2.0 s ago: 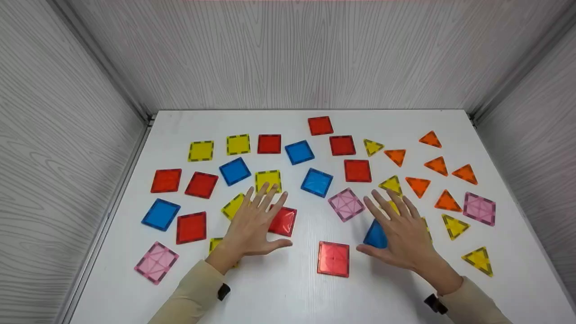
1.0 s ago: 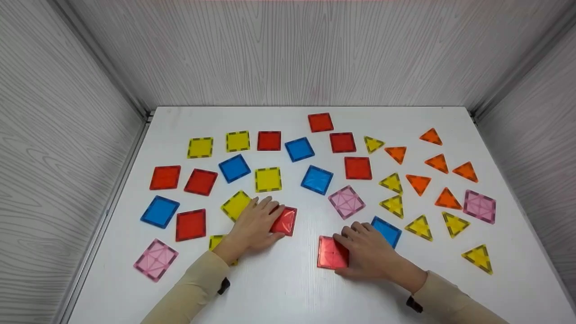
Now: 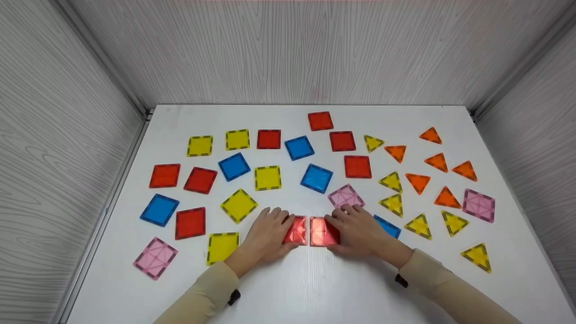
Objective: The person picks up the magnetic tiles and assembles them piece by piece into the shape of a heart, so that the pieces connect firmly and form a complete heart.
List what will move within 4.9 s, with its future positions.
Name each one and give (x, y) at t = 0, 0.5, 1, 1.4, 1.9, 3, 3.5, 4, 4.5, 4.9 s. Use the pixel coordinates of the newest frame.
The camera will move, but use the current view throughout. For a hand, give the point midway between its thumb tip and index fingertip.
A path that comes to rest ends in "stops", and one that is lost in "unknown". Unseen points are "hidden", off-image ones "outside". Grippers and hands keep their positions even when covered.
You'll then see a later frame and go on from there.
red square magnetic tile: (293, 230) (298, 229) (300, 232) (303, 234) stops
pink square magnetic tile: (346, 199) (346, 199) (344, 200) (337, 203) stops
blue square magnetic tile: (316, 178) (316, 178) (316, 178) (316, 178) (316, 178) (314, 179) (305, 184) (303, 197) (305, 204) (305, 205)
left hand: (293, 226) (294, 225) (294, 228) (298, 230) (299, 231) (311, 181) (301, 193) (298, 206) (295, 202) (273, 174)
right hand: (323, 228) (325, 221) (339, 197) (332, 200) (324, 206) (331, 216) (331, 214) stops

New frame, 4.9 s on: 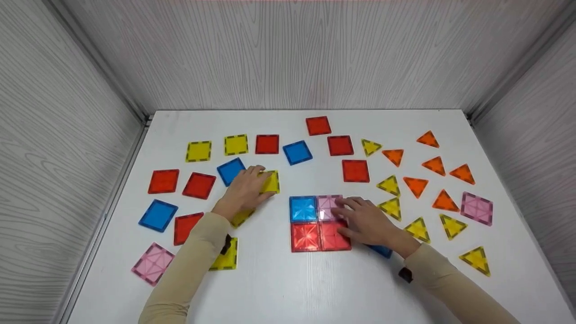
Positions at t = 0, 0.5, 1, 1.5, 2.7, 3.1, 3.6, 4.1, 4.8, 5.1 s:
yellow square magnetic tile: (268, 182) (268, 181) (278, 183) (309, 192) (331, 187) stops
yellow square magnetic tile: (242, 217) (242, 217) (242, 217) (242, 217) (242, 217) (241, 206) (252, 205) (274, 194) (305, 189) (304, 189)
left hand: (271, 179) (267, 179) (278, 182) (309, 191) (243, 201) (238, 202) (250, 193) (273, 184) (304, 180) (305, 180)
right hand: (330, 215) (330, 215) (326, 206) (317, 178) (338, 179) stops

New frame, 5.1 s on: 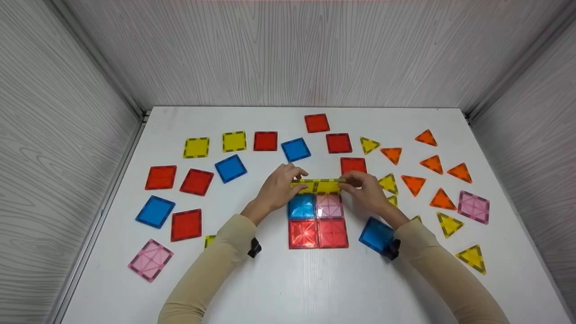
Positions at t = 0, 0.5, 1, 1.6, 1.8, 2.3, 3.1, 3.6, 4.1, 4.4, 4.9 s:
red square magnetic tile: (303, 234) (303, 234) (303, 234) (303, 234) (303, 234) (303, 234) (303, 234) (303, 234) (290, 228) (284, 222) (282, 219)
red square magnetic tile: (332, 233) (332, 233) (332, 233) (332, 233) (332, 233) (332, 233) (332, 233) (332, 233) (318, 238) (308, 240) (305, 239)
pink square magnetic tile: (328, 205) (328, 205) (328, 205) (328, 205) (328, 205) (328, 205) (328, 205) (328, 205) (326, 211) (323, 216) (322, 217)
yellow square magnetic tile: (328, 186) (328, 186) (328, 186) (328, 187) (328, 186) (328, 187) (328, 187) (328, 187) (331, 192) (332, 198) (332, 200)
yellow square magnetic tile: (210, 240) (210, 240) (210, 240) (223, 248) (233, 240) (262, 210) (287, 200) (286, 199) (288, 188) stops
left hand: (303, 177) (250, 202) (229, 235) (233, 242) (242, 234) (269, 204) (288, 193) (287, 192) (284, 187) (283, 183) (270, 189)
right hand: (335, 178) (335, 179) (335, 179) (335, 179) (335, 179) (334, 179) (335, 179) (335, 180) (337, 189) (336, 198) (336, 202)

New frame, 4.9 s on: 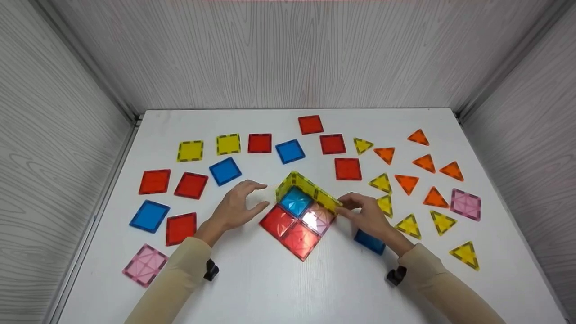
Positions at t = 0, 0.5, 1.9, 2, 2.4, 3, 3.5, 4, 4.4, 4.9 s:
red square magnetic tile: (278, 221) (278, 221) (278, 221) (278, 221) (278, 221) (278, 221) (278, 220) (282, 211) stops
red square magnetic tile: (301, 240) (301, 240) (301, 240) (301, 240) (301, 240) (301, 240) (298, 240) (287, 237) (285, 233) (284, 234)
pink square magnetic tile: (318, 218) (318, 218) (318, 218) (318, 218) (318, 218) (318, 218) (317, 220) (315, 229) stops
blue square magnetic tile: (296, 201) (296, 201) (296, 201) (296, 201) (296, 201) (296, 201) (297, 201) (307, 203) stops
yellow square magnetic tile: (327, 201) (326, 200) (327, 201) (327, 201) (327, 200) (327, 201) (327, 203) (331, 218) (329, 224) (330, 225)
yellow square magnetic tile: (305, 184) (305, 184) (305, 184) (305, 184) (305, 184) (305, 184) (307, 184) (322, 191) (326, 196) (326, 196)
yellow square magnetic tile: (285, 186) (285, 186) (285, 186) (285, 186) (285, 186) (285, 186) (287, 185) (304, 183) (310, 186) (310, 186)
red square magnetic tile: (181, 229) (181, 229) (224, 206) (233, 202) (255, 201) (268, 207) (269, 203) (279, 191) (284, 187) (283, 187)
left hand: (265, 191) (206, 215) (230, 200) (237, 198) (260, 195) (267, 196) (263, 198) (271, 182) (276, 176) (242, 169)
right hand: (331, 202) (330, 202) (331, 202) (331, 202) (332, 202) (331, 201) (328, 198) (330, 215) (328, 222) (325, 223)

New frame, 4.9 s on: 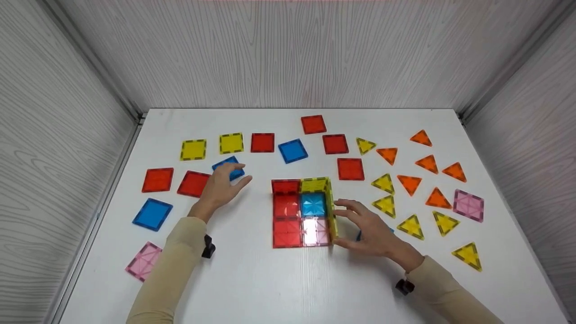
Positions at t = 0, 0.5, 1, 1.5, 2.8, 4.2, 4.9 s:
blue square magnetic tile: (229, 168) (231, 170) (234, 173) (248, 191) (271, 198) stops
red square magnetic tile: (192, 184) (192, 184) (192, 184) (192, 184) (192, 184) (224, 202) (266, 228)
left hand: (245, 168) (235, 166) (234, 169) (247, 179) (216, 167) (224, 188) (263, 211)

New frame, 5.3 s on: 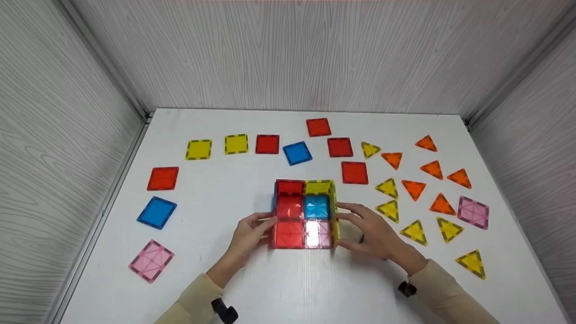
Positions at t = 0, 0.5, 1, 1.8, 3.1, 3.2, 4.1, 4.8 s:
red square magnetic tile: (290, 207) (290, 207) (293, 206) (309, 206) (315, 207) stops
red square magnetic tile: (290, 234) (290, 234) (287, 231) (285, 216) (288, 205) stops
pink square magnetic tile: (318, 234) (318, 234) (315, 237) (296, 240) (288, 228) stops
blue square magnetic tile: (317, 207) (317, 207) (320, 210) (321, 227) (316, 228) stops
yellow square magnetic tile: (336, 229) (336, 229) (333, 236) (305, 252) (288, 242) stops
yellow square magnetic tile: (333, 199) (333, 199) (337, 207) (332, 238) (319, 243) stops
yellow square magnetic tile: (319, 187) (319, 187) (324, 190) (338, 214) (333, 227) stops
red square magnetic tile: (291, 186) (291, 186) (297, 185) (323, 190) (333, 197) stops
blue square magnetic tile: (275, 199) (275, 199) (279, 195) (304, 186) (317, 187) stops
red square magnetic tile: (273, 231) (273, 231) (271, 225) (280, 197) (289, 185) stops
pink square magnetic tile: (151, 261) (151, 261) (151, 261) (151, 261) (151, 261) (151, 261) (156, 259) (210, 220)
left hand: (272, 213) (272, 224) (269, 217) (269, 190) (236, 199) (224, 208) (161, 248) (210, 207)
right hand: (330, 224) (323, 180) (325, 185) (337, 226) (327, 224) stops

